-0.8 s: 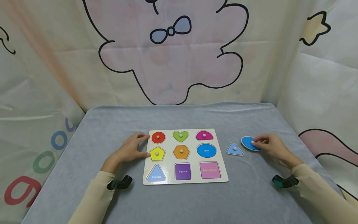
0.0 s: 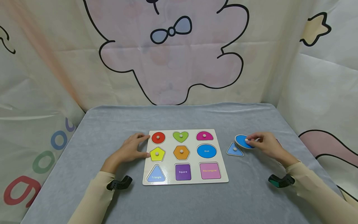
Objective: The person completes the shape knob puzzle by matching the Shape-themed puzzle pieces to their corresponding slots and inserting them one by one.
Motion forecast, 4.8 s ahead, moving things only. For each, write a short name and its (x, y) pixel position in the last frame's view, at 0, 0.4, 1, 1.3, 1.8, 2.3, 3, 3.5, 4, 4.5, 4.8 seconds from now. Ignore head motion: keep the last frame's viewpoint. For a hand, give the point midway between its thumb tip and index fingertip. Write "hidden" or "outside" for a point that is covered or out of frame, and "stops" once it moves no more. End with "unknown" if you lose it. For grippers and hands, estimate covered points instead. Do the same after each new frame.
blue oval puzzle piece: (244, 142) (240, 141) (232, 142) (225, 142) (218, 145) (211, 147) (207, 150) stops
right hand: (250, 142) (245, 141) (237, 142) (229, 143) (222, 145) (215, 148) (210, 151) (209, 152) (209, 152) (212, 151) (216, 150)

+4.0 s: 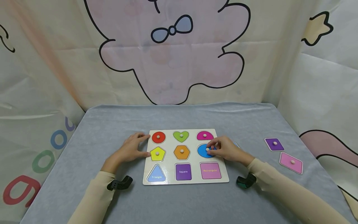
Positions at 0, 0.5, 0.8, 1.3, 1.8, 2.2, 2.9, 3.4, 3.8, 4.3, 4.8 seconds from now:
right hand: (210, 152) (213, 151) (216, 150) (223, 147) (230, 147) (235, 149) (239, 151) (239, 151) (239, 150) (236, 149) (233, 149)

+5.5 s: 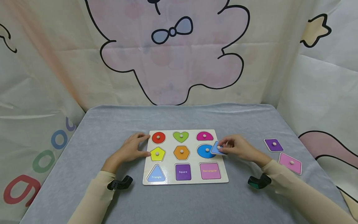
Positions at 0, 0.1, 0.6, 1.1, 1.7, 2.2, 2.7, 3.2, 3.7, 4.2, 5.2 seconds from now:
light blue triangle puzzle piece: (218, 149) (216, 149) (210, 151) (205, 153) (198, 157) (192, 159) (186, 160) (180, 164) (171, 167) (161, 169) (155, 174)
right hand: (221, 149) (220, 150) (213, 153) (208, 155) (201, 159) (194, 160) (189, 162) (182, 165) (173, 169) (163, 170) (156, 176)

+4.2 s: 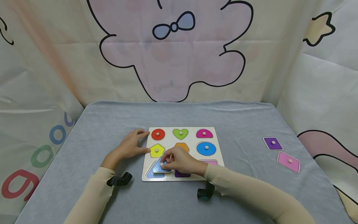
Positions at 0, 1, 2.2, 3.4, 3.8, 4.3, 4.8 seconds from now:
light blue triangle puzzle piece: (161, 166) (154, 171) stops
right hand: (163, 167) (156, 173) (160, 171) (185, 159) (187, 159) (194, 154) (214, 148)

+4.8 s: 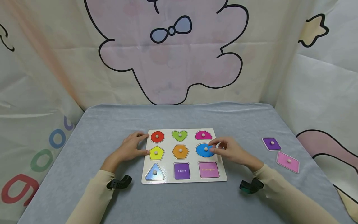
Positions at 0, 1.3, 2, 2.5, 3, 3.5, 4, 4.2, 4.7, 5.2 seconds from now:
purple square puzzle piece: (272, 144) (272, 144) (272, 144) (272, 144) (272, 144) (272, 144) (271, 144) (271, 144) (268, 142) (264, 140)
right hand: (212, 149) (252, 137) (262, 136) (271, 138) (276, 142) (276, 144) (276, 144) (275, 144) (273, 142) (268, 141)

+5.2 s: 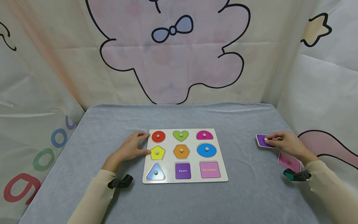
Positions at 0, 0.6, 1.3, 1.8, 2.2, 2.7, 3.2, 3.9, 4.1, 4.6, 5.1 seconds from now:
purple square puzzle piece: (265, 141) (257, 140) (248, 143) (242, 144) (238, 146) (231, 150) (226, 153) (216, 156) (213, 157) (205, 160) (195, 166)
right hand: (270, 141) (262, 140) (253, 144) (247, 145) (242, 147) (235, 152) (228, 154) (219, 158) (216, 159) (208, 161) (198, 167)

